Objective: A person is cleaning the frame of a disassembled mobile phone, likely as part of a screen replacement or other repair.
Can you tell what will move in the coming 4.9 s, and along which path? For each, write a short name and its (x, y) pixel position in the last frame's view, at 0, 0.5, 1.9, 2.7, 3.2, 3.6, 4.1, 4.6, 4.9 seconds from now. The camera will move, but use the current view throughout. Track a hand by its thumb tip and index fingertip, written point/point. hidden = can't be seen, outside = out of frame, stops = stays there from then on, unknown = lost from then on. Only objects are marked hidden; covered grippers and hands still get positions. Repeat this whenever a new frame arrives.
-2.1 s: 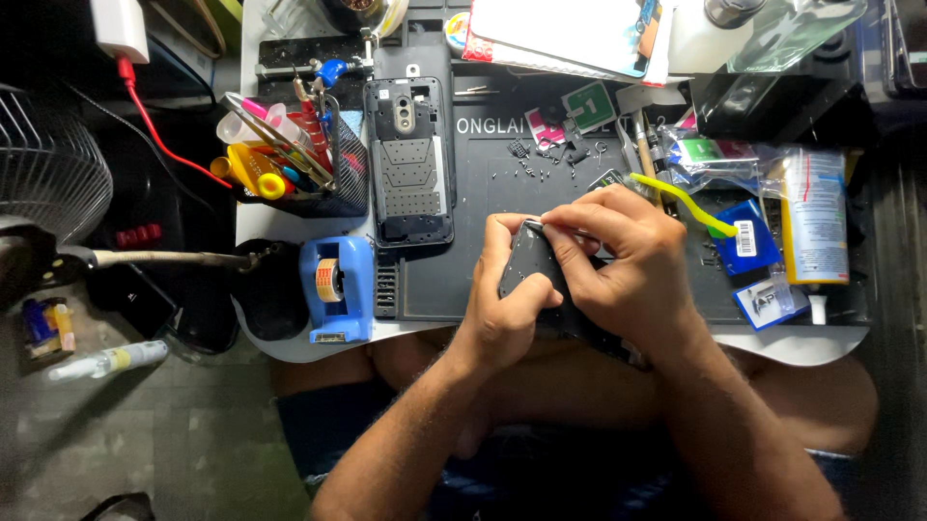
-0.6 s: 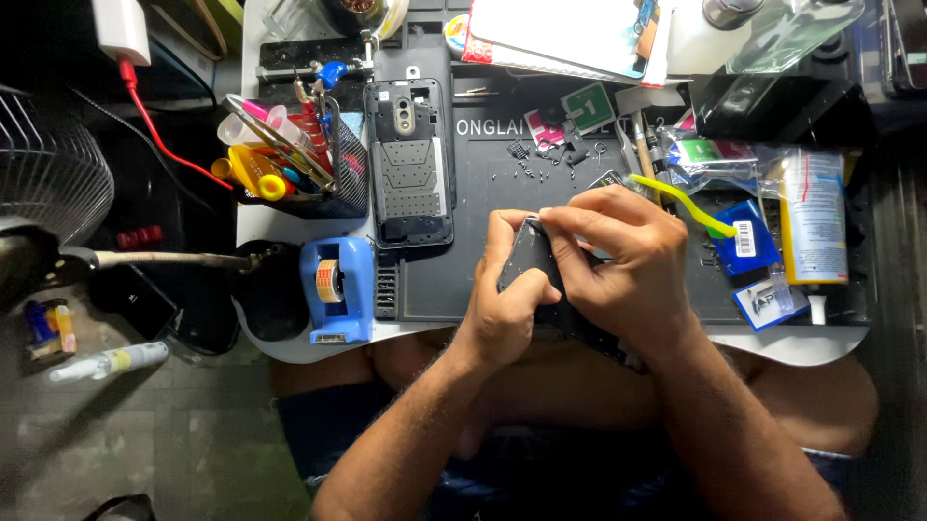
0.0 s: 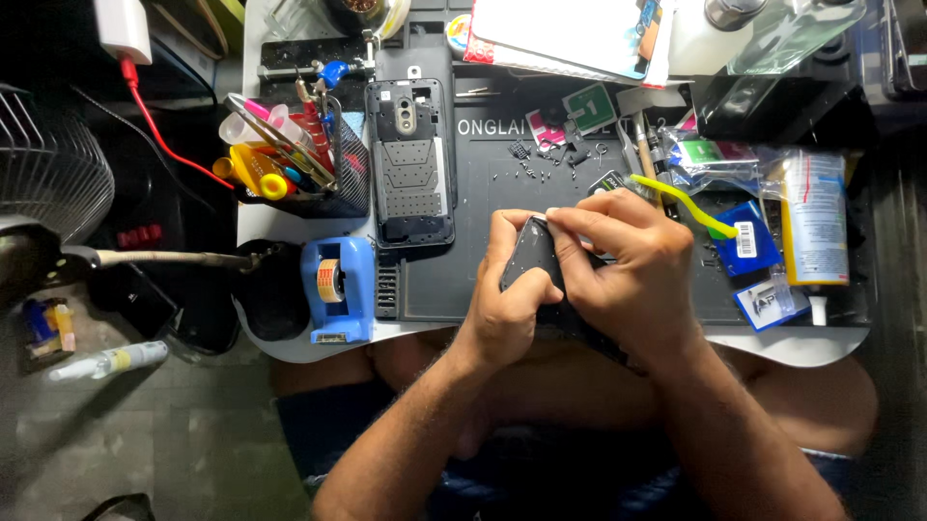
black phone frame: (562, 294) (562, 294) (578, 343) (586, 375) (585, 373) (584, 383) (589, 390) (587, 388) (588, 368)
thin metal craft knife: (578, 234) (575, 236) (618, 239) hidden hidden hidden hidden hidden hidden
left hand: (550, 296)/(548, 232) (546, 295)/(544, 230) (548, 313)/(573, 256) (557, 311)/(599, 270) (542, 296)/(606, 280) (546, 307)/(584, 287) (552, 317)/(611, 301) (551, 312)/(582, 290) (551, 238)/(596, 281)
right hand: (561, 216)/(549, 223) (551, 221)/(536, 223) (553, 239)/(561, 240) (570, 259)/(580, 265) (629, 182)/(683, 251) (571, 260)/(568, 243) (595, 231)/(586, 225) (571, 272)/(585, 272) (580, 276)/(587, 192)

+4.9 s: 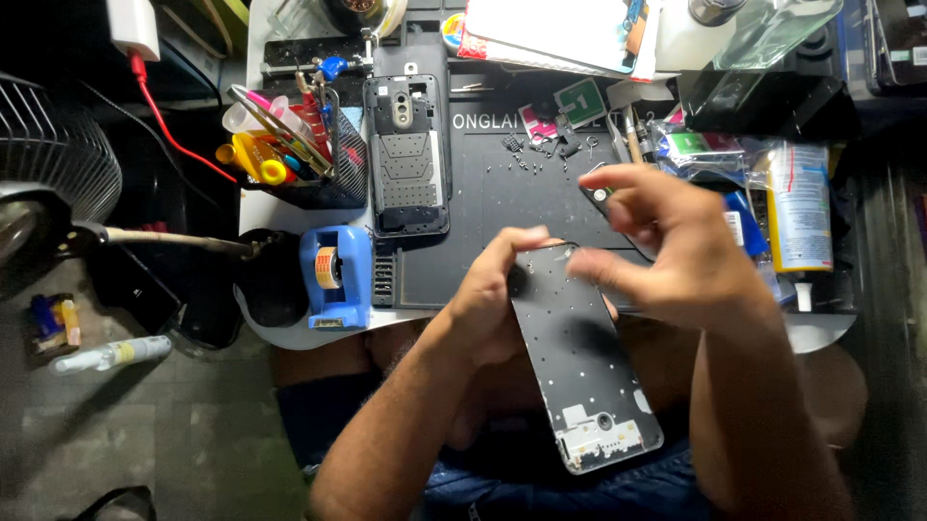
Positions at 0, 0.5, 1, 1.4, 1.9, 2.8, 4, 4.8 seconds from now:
black phone frame: (582, 356) (574, 353) (556, 330) (570, 343) (577, 359) (552, 267) (542, 265) (545, 265)
left hand: (546, 231)/(589, 271) (483, 197)/(587, 266) (508, 217)/(625, 262) (533, 240)/(623, 263) (554, 237)/(646, 333) (487, 227)/(538, 215) (499, 228)/(533, 216) (506, 228)/(540, 218)
right hand: (573, 266)/(580, 185) (624, 198)/(636, 130) (582, 214)/(580, 231) (580, 228)/(581, 219) (572, 207)/(630, 255) (537, 258)/(527, 259) (530, 261)/(507, 269) (529, 257)/(509, 265)

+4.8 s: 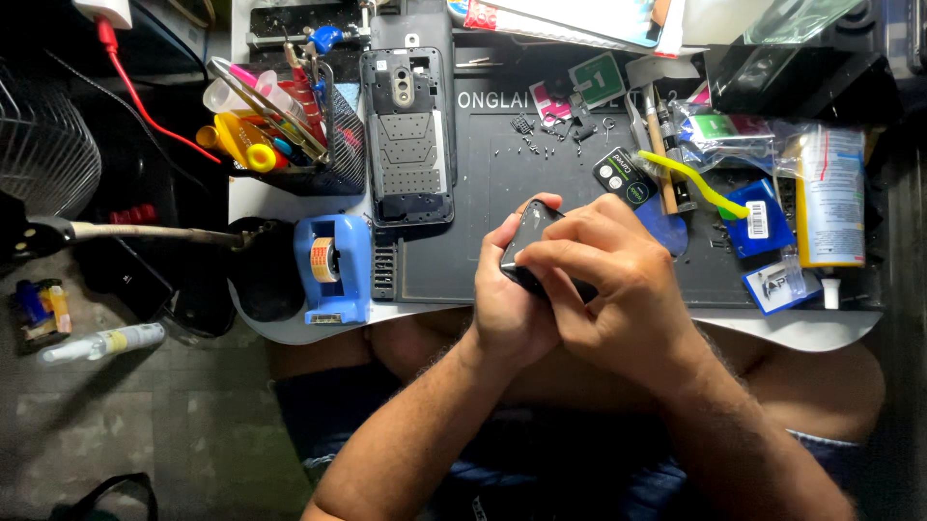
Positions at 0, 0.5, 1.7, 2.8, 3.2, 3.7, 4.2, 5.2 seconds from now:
black phone frame: (556, 260) (557, 260) (558, 259) (559, 260) (558, 261) (561, 264) (589, 288) (573, 337)
yellow-green toothbrush: (697, 179) (697, 179) (697, 179) (697, 179) (697, 179) (697, 179) (697, 179) (666, 201)
thin metal craft knife: hidden hidden hidden (551, 270) (551, 270) (556, 274) (596, 261) (676, 236)
left hand: (515, 219)/(553, 210) (519, 218)/(558, 210) (517, 218)/(556, 208) (519, 219)/(555, 212) (518, 217)/(555, 210) (520, 218)/(557, 211) (485, 212)/(558, 212) (507, 203)/(619, 210)
right hand: (543, 256)/(521, 265) (541, 246)/(519, 259) (542, 247)/(521, 255) (537, 257)/(516, 265) (536, 260)/(518, 268) (540, 262)/(520, 272) (641, 191)/(623, 187) (642, 213)/(634, 174)

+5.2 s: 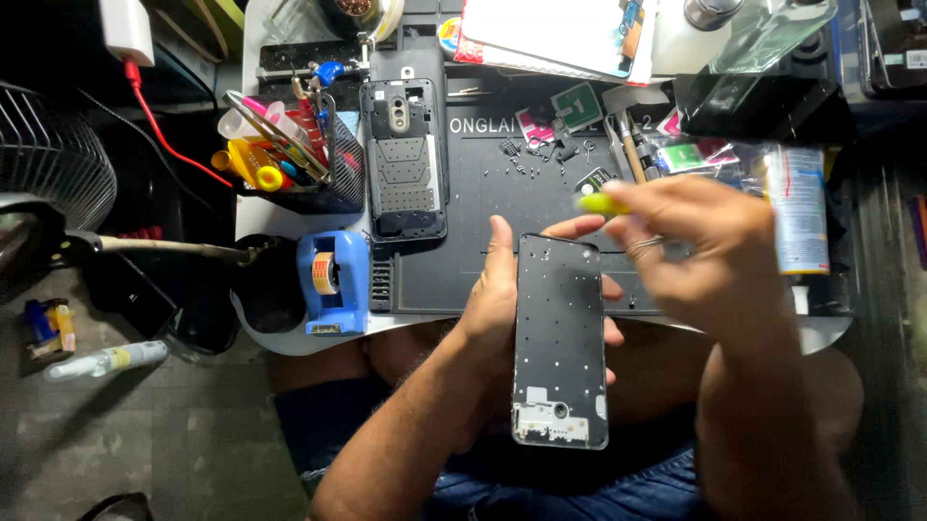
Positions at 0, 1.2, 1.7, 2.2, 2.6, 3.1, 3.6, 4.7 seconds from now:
black phone frame: (559, 340) (556, 345) (551, 347) (545, 338) (546, 346) (556, 365) (544, 332) (543, 307)
yellow-green toothbrush: (637, 211) (589, 248) (608, 215) (664, 218) (634, 228) (659, 248) (679, 222) (702, 176)
thin metal craft knife: (647, 243) (589, 265) (599, 241) (633, 251) hidden hidden hidden hidden
left hand: (496, 216)/(599, 222) (516, 218)/(591, 227) (521, 221)/(612, 310) (535, 229)/(605, 227) (552, 235)/(616, 260) (587, 249)/(644, 267) (566, 230)/(638, 247) (530, 213)/(592, 214)
right hand: (617, 223)/(607, 188) (556, 244)/(547, 237) (609, 220)/(572, 200) (620, 210)/(622, 190) (622, 225)/(598, 218) (597, 252)/(604, 261) (680, 233)/(643, 213) (682, 177)/(685, 161)

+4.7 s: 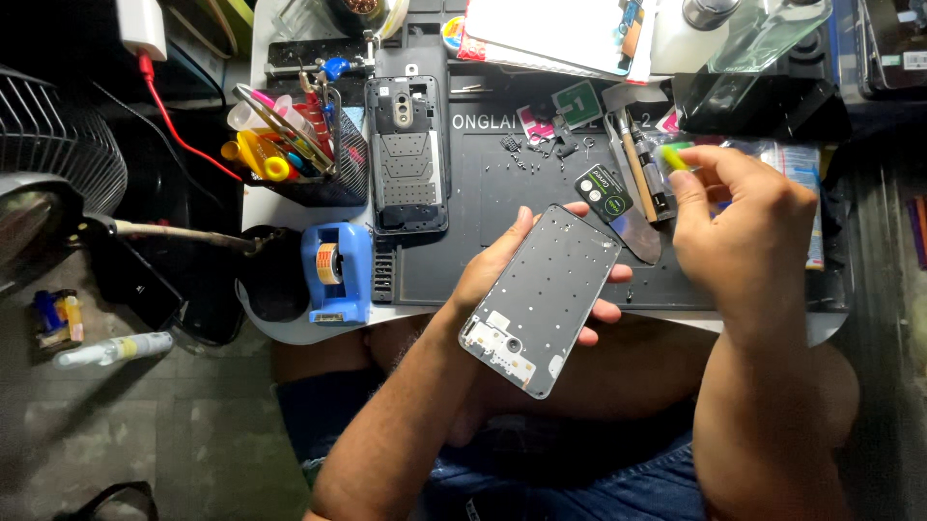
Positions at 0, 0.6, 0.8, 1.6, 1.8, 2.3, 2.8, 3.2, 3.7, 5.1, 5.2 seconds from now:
black phone frame: (540, 300) (542, 262) (540, 260) (536, 256) (540, 264) stops
yellow-green toothbrush: (695, 174) (669, 193) stops
thin metal craft knife: hidden hidden (575, 262) (525, 260) (528, 250) (524, 249) (516, 277) (522, 274) (523, 274) (557, 262) (548, 273)
left hand: (528, 208)/(588, 210) (501, 201)/(587, 211) (505, 202)/(572, 212) (503, 197)/(544, 209) (511, 198)/(562, 190) (513, 203)/(558, 191) (513, 203)/(549, 199) (515, 204)/(556, 206) (514, 206)/(553, 210) (515, 207)/(547, 227) (518, 205)/(588, 232)
right hand: (675, 174)/(678, 159) (676, 195)/(663, 159) (560, 269)/(551, 261) (511, 258)/(507, 256) (518, 246)/(518, 247) (513, 243)/(513, 247) (487, 285)/(487, 289) (495, 272)/(496, 276) (495, 273)/(496, 277) (496, 274)/(493, 283) (490, 289)/(486, 298)

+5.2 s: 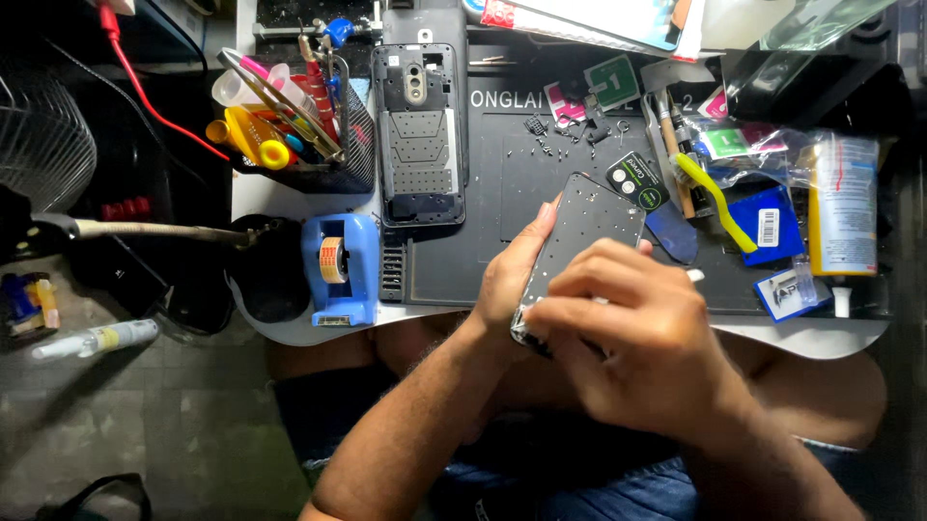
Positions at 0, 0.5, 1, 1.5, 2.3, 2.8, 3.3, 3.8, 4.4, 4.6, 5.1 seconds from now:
black phone frame: (577, 269) (578, 271) (578, 274) (578, 274) (581, 274) (579, 276) (566, 229) (576, 211) (611, 245) (615, 247) (594, 235)
yellow-green toothbrush: (718, 200) (718, 200) (718, 200) (718, 200) (718, 200) (718, 200) (730, 195) (693, 281) (653, 301) (659, 286) (700, 232)
left hand: (552, 203)/(630, 235) (550, 205)/(587, 209) (558, 207)/(568, 253) (560, 204)/(570, 250) (558, 204)/(585, 228) (551, 200)/(579, 269) (505, 204)/(596, 178) (517, 192)/(629, 181) (561, 191)/(661, 282) (572, 196)/(675, 275) (544, 192)/(634, 213)
right hand: (538, 315)/(531, 323) (536, 305)/(535, 314) (539, 314)/(526, 326) (531, 313)/(526, 317) (534, 304)/(528, 317) (558, 289)/(553, 293) (710, 185)/(718, 148) (659, 277)/(654, 237) (627, 300)/(607, 292) (638, 282)/(621, 274) (670, 228)/(667, 204)

